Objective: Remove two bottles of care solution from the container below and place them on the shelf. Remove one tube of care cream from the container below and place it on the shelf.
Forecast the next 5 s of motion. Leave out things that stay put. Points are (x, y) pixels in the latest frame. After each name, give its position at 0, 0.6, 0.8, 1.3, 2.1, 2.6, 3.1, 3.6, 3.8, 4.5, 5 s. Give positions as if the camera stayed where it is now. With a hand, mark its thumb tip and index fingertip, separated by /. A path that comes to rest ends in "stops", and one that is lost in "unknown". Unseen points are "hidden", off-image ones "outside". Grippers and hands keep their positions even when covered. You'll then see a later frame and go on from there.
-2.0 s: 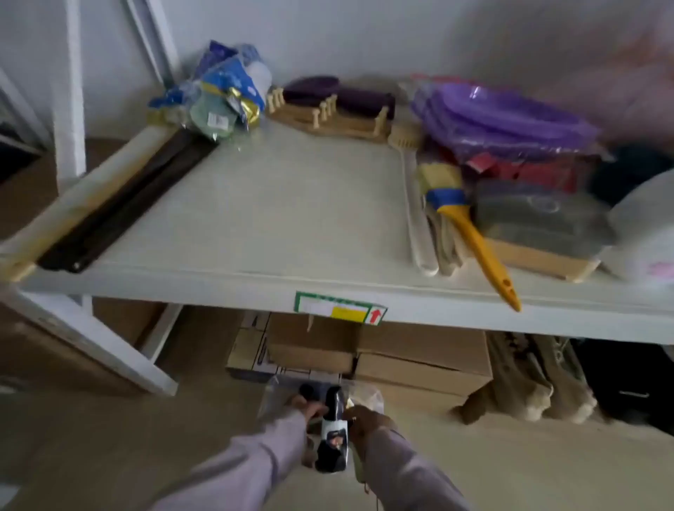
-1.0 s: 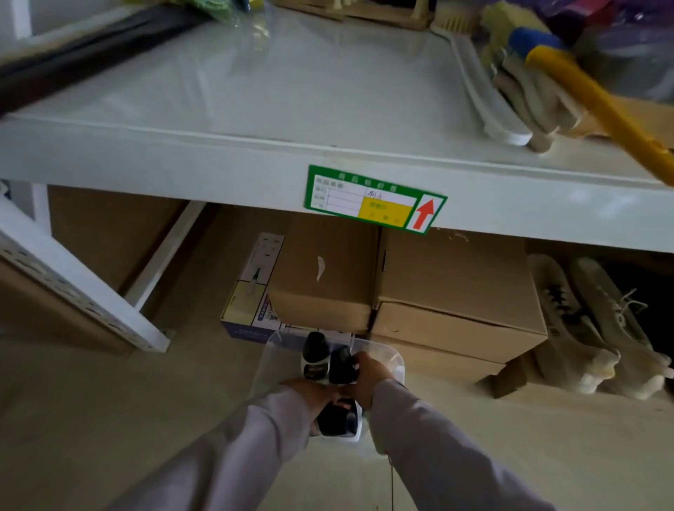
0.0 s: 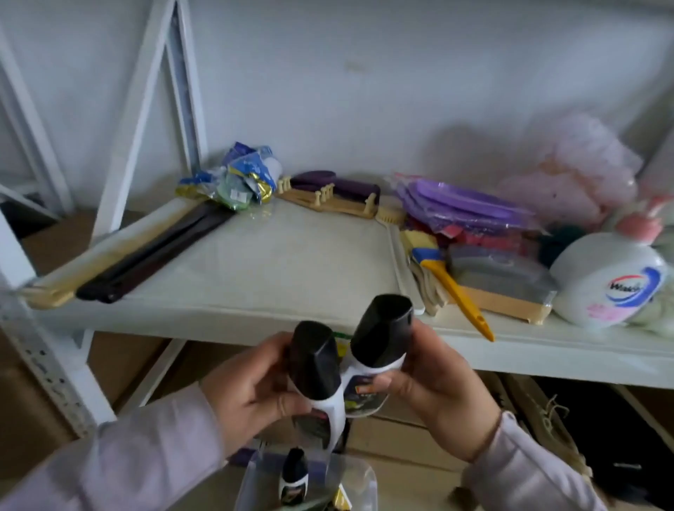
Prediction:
white care solution bottle with black cap: (317, 388) (281, 213) (270, 198) (263, 195) stops
white care solution bottle with black cap: (374, 356) (335, 208) (322, 207) (306, 207) (300, 191) stops
white care solution bottle with black cap: (294, 478) (294, 478) (294, 478) (294, 478) (294, 478) (294, 478) (296, 480) (297, 481) (296, 481) (294, 474) (298, 435)
black and yellow care cream tube: (337, 501) (337, 501) (337, 501) (337, 501) (337, 501) (337, 501) (337, 501) outside outside (312, 505) (342, 462)
left hand: (320, 414)/(323, 347) (280, 212)/(282, 176) (271, 192)/(262, 165) (263, 184)/(248, 163) (295, 205)/(287, 163) (313, 423)/(329, 423) (306, 473)/(322, 455) (294, 471)/(311, 438) (294, 475)/(301, 444) (291, 472)/(301, 444) (304, 455)/(312, 417)
right hand: (367, 369)/(363, 324) (329, 204)/(333, 176) (316, 202)/(325, 174) (298, 204)/(309, 177) (321, 221)/(331, 177) (345, 415)/(328, 411) (348, 486)/(324, 483) outside outside/(312, 503) (339, 502)/(316, 481) (361, 457)/(359, 420)

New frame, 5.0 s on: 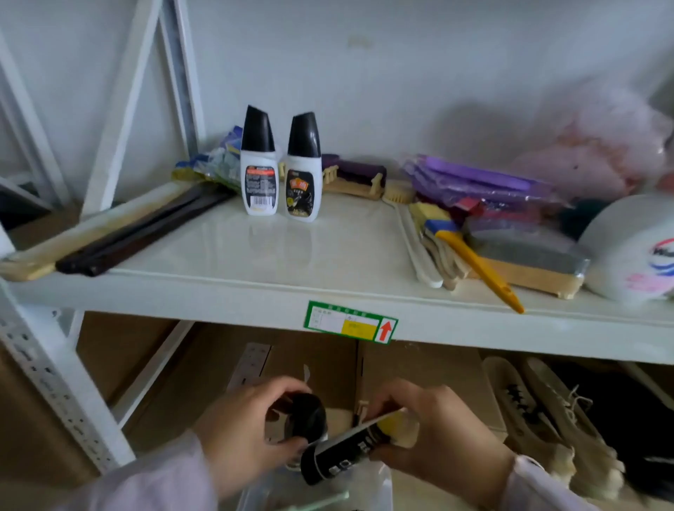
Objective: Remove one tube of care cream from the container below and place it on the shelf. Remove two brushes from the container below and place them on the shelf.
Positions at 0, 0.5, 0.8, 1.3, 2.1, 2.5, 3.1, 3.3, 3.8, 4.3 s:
white care solution bottle with black cap: (303, 427) (327, 255) (341, 187) (348, 193) (348, 200) stops
black and yellow care cream tube: (356, 446) (401, 204) (409, 166) (393, 194) (393, 208) stops
left hand: (310, 446)/(318, 403) (341, 208)/(338, 163) (348, 151)/(344, 111) (357, 150)/(343, 119) (346, 162)/(342, 116) (352, 278)/(363, 263) (313, 477)/(328, 473) (301, 492)/(317, 488) outside outside/(323, 497)
right hand: (375, 447)/(372, 406) (412, 206)/(416, 151) (412, 157)/(424, 108) (391, 177)/(393, 135) (397, 169)/(407, 106) (369, 276)/(359, 253) (359, 484)/(341, 473) outside/(334, 509) outside outside

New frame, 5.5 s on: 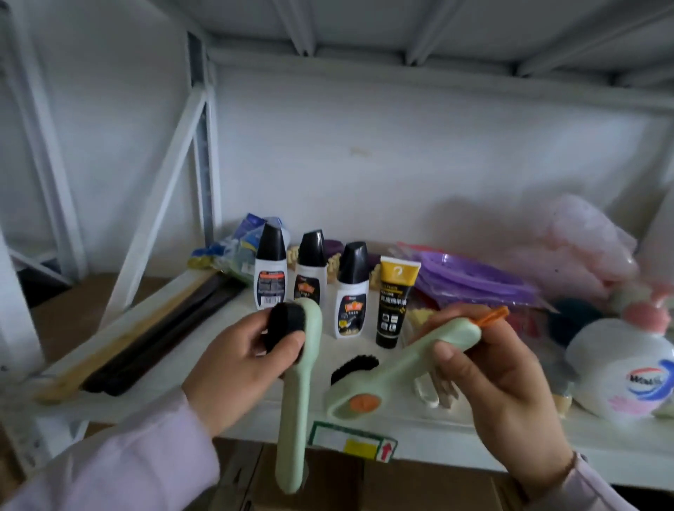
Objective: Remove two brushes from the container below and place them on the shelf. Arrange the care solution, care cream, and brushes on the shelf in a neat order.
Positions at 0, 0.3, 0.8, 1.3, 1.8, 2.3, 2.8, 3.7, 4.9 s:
pale green brush with black bristles: (296, 390) (274, 350) (266, 368) (263, 358) (269, 353) stops
pale green brush with orange loop: (405, 366) (356, 352) (315, 360) stops
left hand: (310, 333)/(310, 322) (295, 290)/(288, 309) (301, 313)/(280, 316) (293, 288)/(280, 308) (261, 256)/(261, 220) (284, 254)/(280, 224) (277, 279)/(272, 267) (263, 276)/(242, 250) (353, 291)/(351, 284)
right hand: (448, 351)/(430, 327) (367, 351)/(369, 339) (312, 378)/(288, 357) (346, 310)/(306, 300) (312, 229)/(299, 207) (311, 240)/(300, 228) (312, 240)/(305, 228) (324, 223)/(317, 194) (390, 315)/(388, 294)

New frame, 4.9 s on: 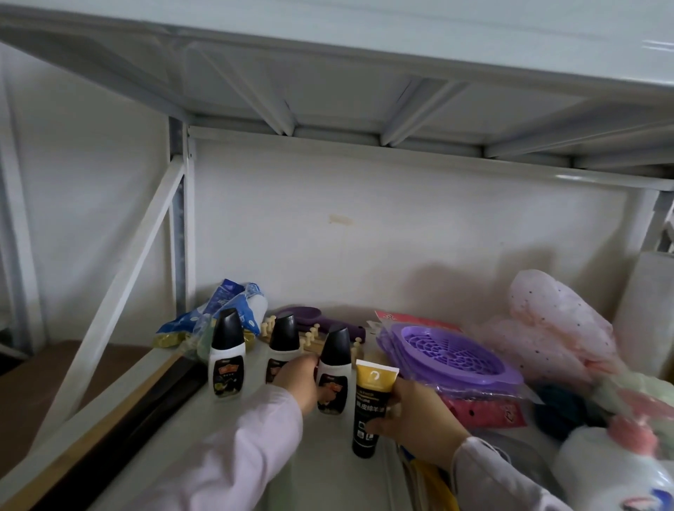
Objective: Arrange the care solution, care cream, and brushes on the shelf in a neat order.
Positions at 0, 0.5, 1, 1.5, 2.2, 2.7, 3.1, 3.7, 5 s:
black and yellow care cream tube: (371, 409) (370, 415) (365, 420) (355, 420) (363, 421) stops
pale green brush with black bristles: (232, 467) (232, 467) (232, 467) (232, 467) (227, 473) (224, 476) (222, 479) (222, 483) (228, 462)
pale green brush with orange loop: (280, 487) (280, 487) (280, 487) (280, 487) (280, 487) (280, 487) (280, 487) (280, 487) (301, 460)
left hand: (328, 381)/(327, 372) (327, 378)/(328, 368) (322, 369)/(327, 375) (288, 398)/(297, 378) (262, 428)/(259, 402) (258, 445)/(250, 398) (257, 441)/(248, 398) (255, 440)/(244, 397) (238, 486)/(211, 468)
right hand: (366, 422)/(364, 394) (366, 428)/(368, 398) (362, 435)/(366, 410) (352, 435)/(352, 408) (365, 432)/(360, 404) (379, 409)/(385, 381) (357, 411)/(366, 389) (379, 405)/(395, 369) (274, 487)/(297, 473)

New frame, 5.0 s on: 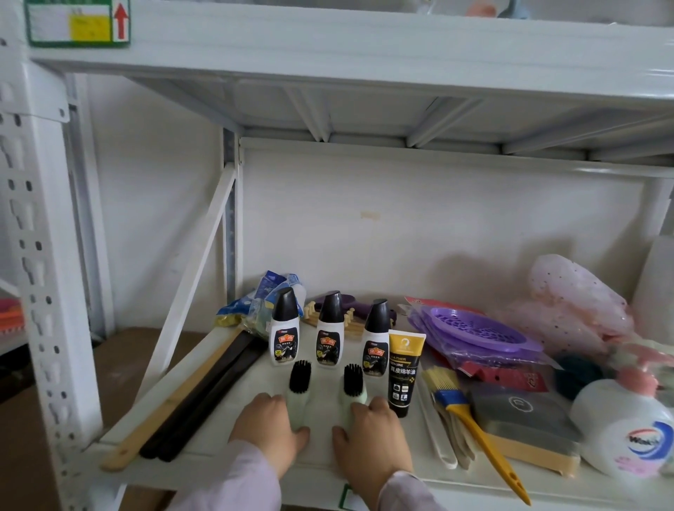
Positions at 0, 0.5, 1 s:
left hand: (307, 421)/(283, 410) (308, 419)/(282, 411) (313, 418)/(288, 386)
right hand: (337, 420)/(352, 414) (334, 419)/(351, 414) (332, 426)/(353, 392)

